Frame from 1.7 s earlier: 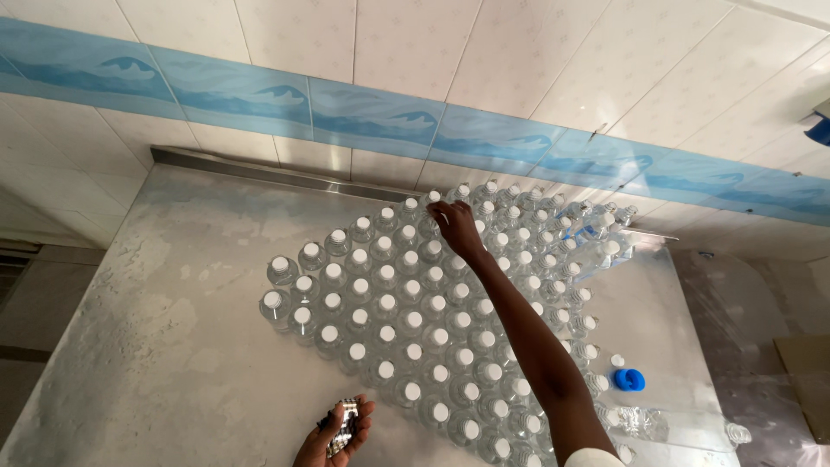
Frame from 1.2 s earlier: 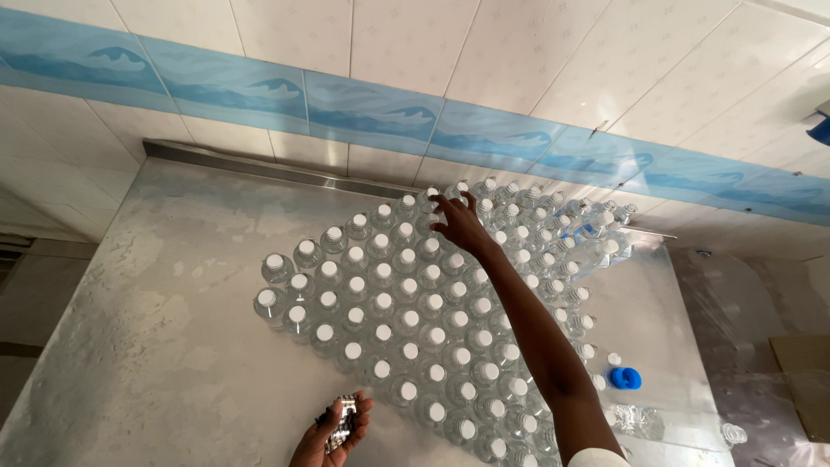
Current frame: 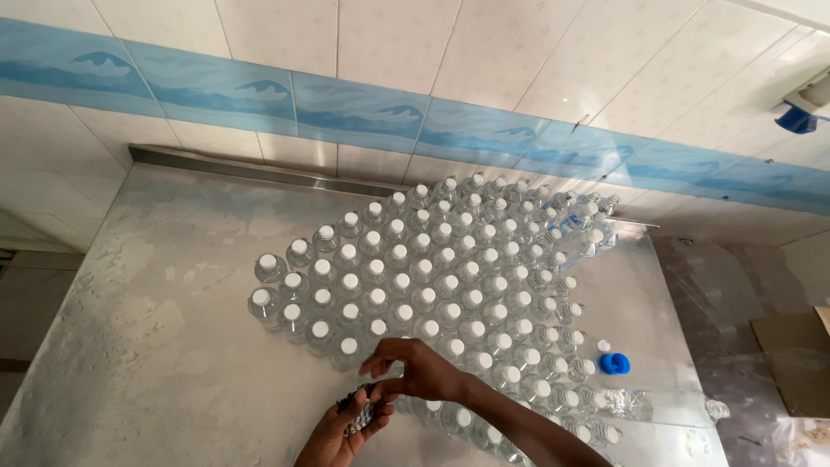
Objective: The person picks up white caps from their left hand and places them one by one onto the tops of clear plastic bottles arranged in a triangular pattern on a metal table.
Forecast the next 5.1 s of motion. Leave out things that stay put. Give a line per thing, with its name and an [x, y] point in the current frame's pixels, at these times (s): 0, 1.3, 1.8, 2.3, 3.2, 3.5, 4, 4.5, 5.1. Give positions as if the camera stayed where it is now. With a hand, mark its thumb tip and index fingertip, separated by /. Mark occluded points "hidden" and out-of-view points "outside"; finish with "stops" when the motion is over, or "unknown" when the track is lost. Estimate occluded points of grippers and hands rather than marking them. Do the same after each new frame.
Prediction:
bunch of shiny plastic cap seals: [359, 409] [321, 424] [323, 421] [330, 408] [337, 414] [328, 408] [316, 415] [309, 424] [308, 423]
clear plastic cap seal: hidden hidden hidden hidden [346, 383] [338, 376] [370, 236] stops
left hand: [362, 401]/[384, 397] [320, 414]/[341, 404] [319, 412]/[340, 401] [328, 400]/[350, 386] [337, 405]/[360, 396] [328, 400]/[352, 391] [315, 408]/[338, 394] [308, 417]/[330, 404] [307, 415]/[329, 402]
right hand: [373, 399]/[365, 384] [392, 217]/[385, 213] [390, 240]/[389, 220] [369, 313]/[357, 290] [349, 391]/[337, 384] [343, 382]/[326, 377] [362, 238]/[354, 230] [379, 245]/[363, 237] [375, 260]/[359, 235]

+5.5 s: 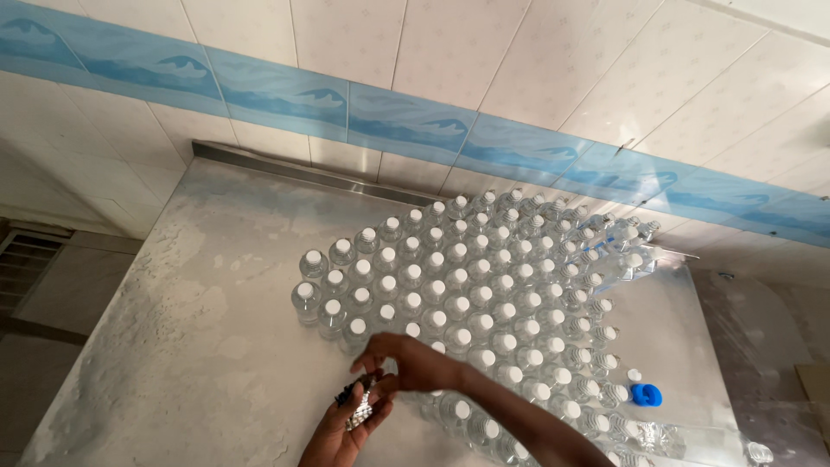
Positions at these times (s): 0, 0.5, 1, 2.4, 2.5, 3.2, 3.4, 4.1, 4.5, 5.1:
bunch of shiny plastic cap seals: [359, 402] [364, 410] [352, 423] [357, 409] [359, 414] [358, 423] [352, 417] [334, 427] [333, 421] [333, 420]
clear plastic cap seal: hidden [382, 370] [382, 252] hidden hidden hidden hidden hidden hidden hidden
clear plastic cap seal: hidden hidden hidden hidden hidden [368, 395] [368, 382] [357, 259] [359, 266] [360, 265]
left hand: [359, 396]/[378, 384] [364, 401]/[384, 392] [349, 415]/[368, 403] [359, 402]/[376, 391] [362, 404]/[378, 388] [355, 414]/[374, 402] [352, 407]/[373, 395] [333, 417]/[350, 404] stops
right hand: [371, 399]/[358, 376] [387, 372]/[377, 359] [379, 252]/[375, 250] [377, 390]/[357, 369] [374, 403]/[355, 395] [370, 401]/[348, 393] [370, 389]/[353, 372] [354, 263]/[348, 256] [360, 279]/[358, 273] [370, 282]/[353, 270]

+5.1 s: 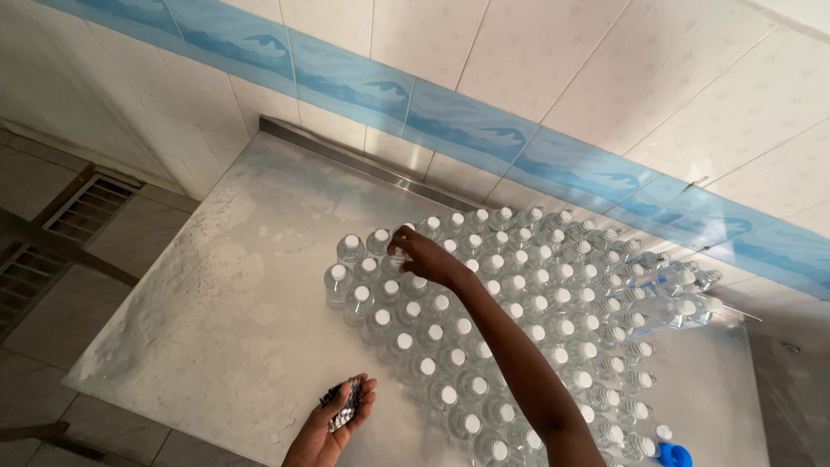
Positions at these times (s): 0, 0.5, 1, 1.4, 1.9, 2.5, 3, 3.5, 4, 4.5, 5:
bunch of shiny plastic cap seals: [344, 403] [345, 402] [350, 403] [353, 398] [382, 401] [369, 400] [364, 407] [362, 406] [360, 406] [374, 394] [389, 392]
clear plastic cap seal: hidden hidden hidden hidden hidden [402, 363] [423, 277] [420, 270] [422, 279] [420, 281] hidden
left hand: [346, 395]/[364, 386] [346, 392]/[364, 383] [354, 393]/[370, 384] [358, 390]/[373, 380] [384, 392]/[401, 377] [373, 392]/[393, 384] [369, 398]/[386, 391] [365, 397]/[382, 389] [365, 394]/[382, 387] [378, 386]/[394, 380] [391, 378]/[405, 373]
right hand: [403, 276]/[388, 262] [397, 278]/[384, 263] [394, 277]/[382, 259] [393, 286]/[384, 261] [397, 390]/[384, 382] [404, 363]/[392, 350] [416, 283]/[420, 265] [419, 275]/[419, 262] [422, 292]/[417, 279] [417, 299]/[411, 277] [397, 391]/[388, 373]

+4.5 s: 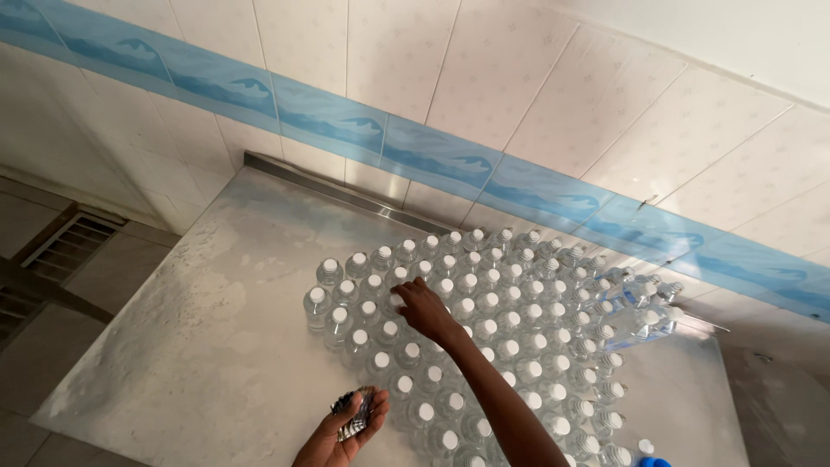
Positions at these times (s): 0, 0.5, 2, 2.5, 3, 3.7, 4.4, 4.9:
bunch of shiny plastic cap seals: [354, 413] [367, 407] [365, 417] [373, 404] [379, 420] [371, 422] [373, 429] [377, 429]
clear plastic cap seal: hidden hidden hidden hidden [399, 397] [437, 334] [443, 344] [443, 343]
left hand: [358, 403]/[374, 398] [368, 391]/[383, 387] [366, 407]/[385, 402] [375, 399]/[393, 391] [385, 407]/[406, 406] [376, 409]/[396, 407] [375, 419]/[395, 416] [379, 416]/[399, 414]
right hand: [396, 318]/[390, 296] [374, 403]/[365, 385] [415, 337]/[416, 314] [414, 345]/[414, 324] [398, 404]/[396, 390] [436, 338]/[433, 331] [444, 362]/[436, 344] [441, 366]/[436, 334]

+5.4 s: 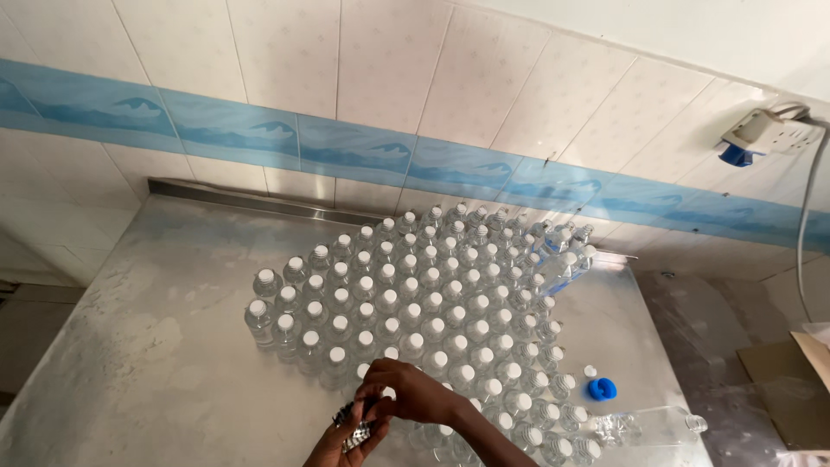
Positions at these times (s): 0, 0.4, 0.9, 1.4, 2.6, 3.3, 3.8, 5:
bunch of shiny plastic cap seals: [355, 427] [362, 434] [359, 436] [341, 438] [348, 437] [380, 446] [362, 444] [382, 434]
clear plastic cap seal: hidden [386, 410] [391, 389] [414, 330] [414, 340] hidden hidden hidden
clear plastic cap seal: hidden hidden hidden hidden hidden [409, 421] [443, 354] hidden
left hand: [357, 414]/[375, 403] [368, 424]/[389, 417] [361, 426]/[379, 419] [346, 424]/[362, 419] [353, 422]/[372, 417] [390, 435]/[408, 434] [366, 433]/[382, 428] [388, 426]/[405, 425]
right hand: [369, 419]/[360, 403] [382, 424]/[386, 407] [397, 388]/[393, 385] [412, 332]/[411, 329] [413, 360]/[409, 331] [408, 431]/[403, 413] [443, 359]/[438, 354] [423, 411]/[423, 381]

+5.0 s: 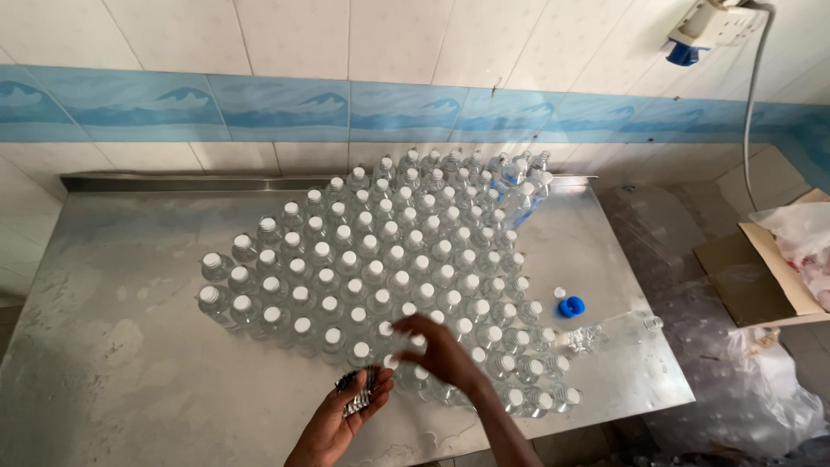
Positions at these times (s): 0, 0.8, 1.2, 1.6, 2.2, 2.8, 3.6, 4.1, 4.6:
bunch of shiny plastic cap seals: [359, 390] [366, 390] [344, 408] [343, 405] [380, 404] [400, 394] [423, 400] [465, 394] [472, 400]
clear plastic cap seal: hidden [425, 332] [439, 319] [441, 316] hidden hidden hidden hidden hidden
left hand: [363, 383]/[381, 378] [373, 383]/[390, 378] [348, 399]/[365, 394] [348, 395]/[364, 392] [393, 399]/[408, 395] [407, 385]/[422, 382] [425, 389]/[438, 384] [477, 386]/[483, 378] [481, 391]/[490, 388]
right hand: [395, 363]/[391, 335] [428, 338]/[423, 328] [443, 326]/[434, 315] [436, 331]/[434, 311] [399, 398]/[396, 383] [464, 320]/[458, 315] [470, 342]/[466, 328] [484, 387]/[478, 372] [499, 381]/[492, 372]

